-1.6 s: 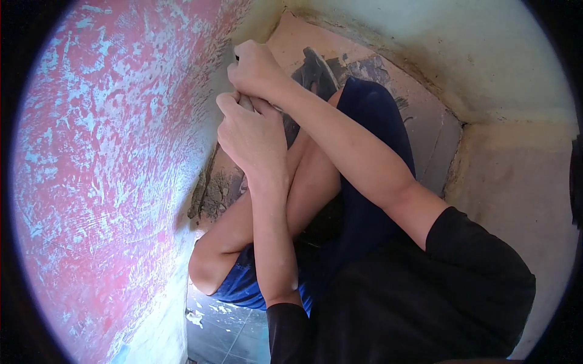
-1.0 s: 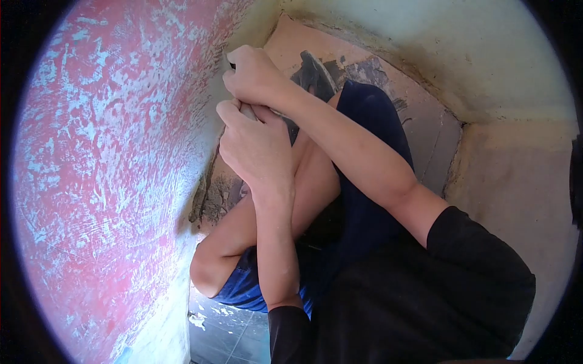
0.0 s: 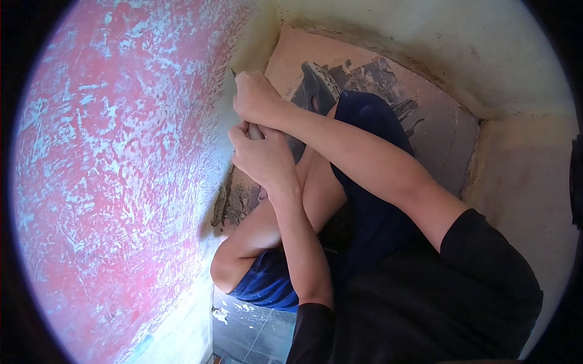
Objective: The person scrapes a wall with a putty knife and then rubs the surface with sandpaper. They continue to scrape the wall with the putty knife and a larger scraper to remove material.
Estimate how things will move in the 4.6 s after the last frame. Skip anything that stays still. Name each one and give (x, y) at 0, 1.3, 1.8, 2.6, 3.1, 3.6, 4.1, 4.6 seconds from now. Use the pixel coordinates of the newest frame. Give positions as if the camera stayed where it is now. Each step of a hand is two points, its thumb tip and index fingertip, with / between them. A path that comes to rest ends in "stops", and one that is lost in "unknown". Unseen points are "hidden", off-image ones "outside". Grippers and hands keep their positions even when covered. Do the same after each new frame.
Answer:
putty knife with pale handle: (243, 102) (249, 92) (254, 110) (268, 86) (260, 59) (262, 81) (263, 82) (260, 98)
left hand: (260, 119)/(252, 130) (265, 106)/(256, 117) (207, 167)/(188, 168) (168, 203)/(128, 259) stops
right hand: (239, 97)/(244, 96) (244, 86)/(247, 85) (247, 94)/(244, 96) (257, 65)/(254, 62) (256, 58)/(249, 65) (257, 73)/(254, 78) (259, 81)/(259, 89) (250, 91)/(254, 94)

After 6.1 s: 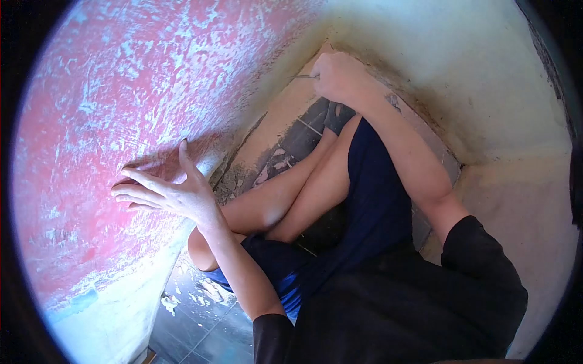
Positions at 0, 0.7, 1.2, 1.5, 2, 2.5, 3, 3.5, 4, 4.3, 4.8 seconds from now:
putty knife with pale handle: (314, 76) (301, 59) (301, 68) (302, 66) (302, 63) (303, 56) (301, 60) (297, 59) (298, 63) (291, 77) (291, 74)
right hand: (322, 76)/(319, 77) (313, 57)/(314, 55) (311, 63)/(314, 59) (313, 69)/(314, 63) (308, 64)/(310, 58) (315, 56)/(314, 52) (315, 55)/(317, 54) (307, 58)/(307, 54) (305, 64)/(306, 58) (303, 76)/(304, 74) (294, 73)/(294, 70)

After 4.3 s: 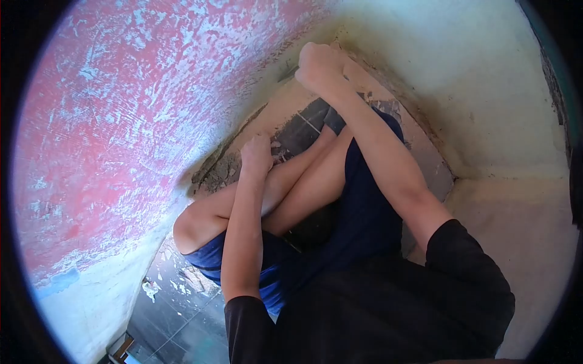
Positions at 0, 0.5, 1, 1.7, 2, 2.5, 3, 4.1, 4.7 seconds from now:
putty knife with pale handle: (297, 70) (297, 68) (295, 66) (305, 96) (304, 115) (299, 124) stops
dark sandpaper sheet: (274, 153) (271, 153) (260, 152) (234, 166) (225, 175) (271, 137) (261, 130) (301, 83) (248, 55)
left hand: (278, 159)/(265, 142) (266, 145)/(262, 141) (257, 134)/(252, 124) (241, 128)/(247, 129) (225, 125)/(236, 116) (257, 114)/(266, 106) (255, 115)/(258, 107) (243, 131)/(232, 129) (224, 145)/(219, 143)
right hand: (309, 70)/(311, 68) (301, 66)/(301, 63) (300, 66)/(301, 63) (314, 94)/(321, 93) (311, 114)/(314, 106) (282, 79)/(276, 95) (265, 120)/(254, 114) (304, 75)/(299, 69) (271, 52)/(268, 52)

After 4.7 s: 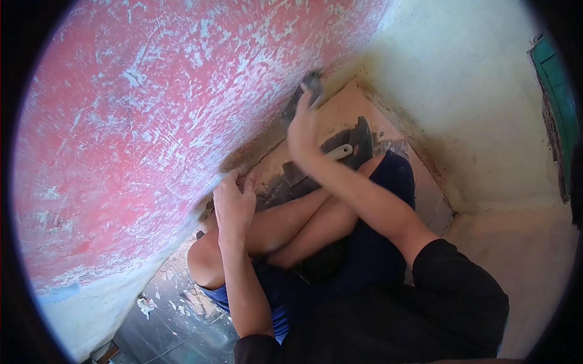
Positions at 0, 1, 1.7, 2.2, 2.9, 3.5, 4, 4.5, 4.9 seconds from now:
dark sandpaper sheet: (302, 97) (308, 93) (328, 82) (300, 127) (292, 129) (334, 113) (312, 96) (332, 82) (325, 87)
left hand: (251, 177)/(244, 173) (255, 177)/(247, 174) (256, 179)/(248, 178) (264, 180)/(254, 176) (287, 154)/(285, 150) (281, 163)/(277, 144) (257, 174)/(254, 164) (251, 175)/(247, 167) (254, 175)/(249, 167)
right hand: (306, 90)/(299, 88) (308, 100)/(328, 78) (312, 96)/(338, 73) (299, 125)/(312, 108) (270, 147)/(297, 118) (335, 100)/(341, 96) (291, 111)/(314, 88) (311, 101)/(331, 77) (307, 103)/(331, 79)

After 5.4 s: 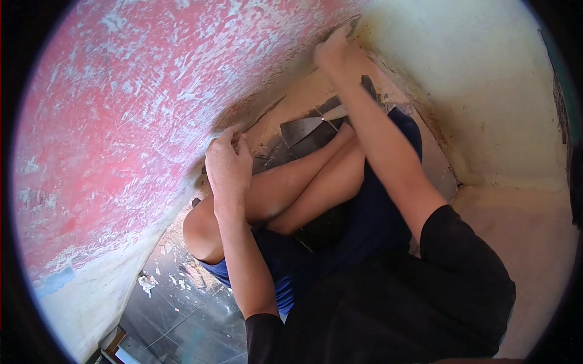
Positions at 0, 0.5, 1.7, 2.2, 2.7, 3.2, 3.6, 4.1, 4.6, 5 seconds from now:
dark sandpaper sheet: (341, 33) (343, 33) (336, 43) (310, 62) (318, 60) (329, 52) (320, 56) (325, 55) (307, 65) (322, 58)
left hand: (244, 135)/(239, 128) (245, 137)/(240, 130) (254, 137)/(246, 133) (257, 136)/(249, 132) (251, 137)/(245, 132) (250, 132)/(244, 128) (252, 134)/(246, 129) (259, 132)/(250, 128) stops
right hand: (319, 48)/(342, 26) (319, 48)/(345, 28) (313, 57)/(337, 41) (299, 74)/(320, 53) (298, 74)/(321, 59) (304, 65)/(328, 48) (298, 74)/(323, 55) (298, 72)/(323, 55) (294, 77)/(317, 58) (298, 69)/(316, 55)

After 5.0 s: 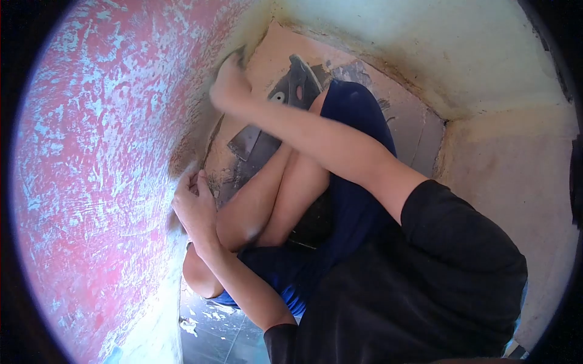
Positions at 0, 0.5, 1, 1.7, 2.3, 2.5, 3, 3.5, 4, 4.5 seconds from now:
dark sandpaper sheet: (236, 62) (221, 77) (243, 47) (238, 51) (238, 53) (244, 42) (225, 65) (236, 48) (247, 37) (234, 55)
right hand: (217, 87)/(230, 62) (215, 91)/(234, 62) (229, 60)/(247, 42) (219, 84)/(234, 56) (223, 83)/(238, 52) (225, 71)/(238, 44) (219, 93)/(226, 70) (220, 79)/(235, 52) (224, 72)/(238, 44) (216, 92)/(227, 56)

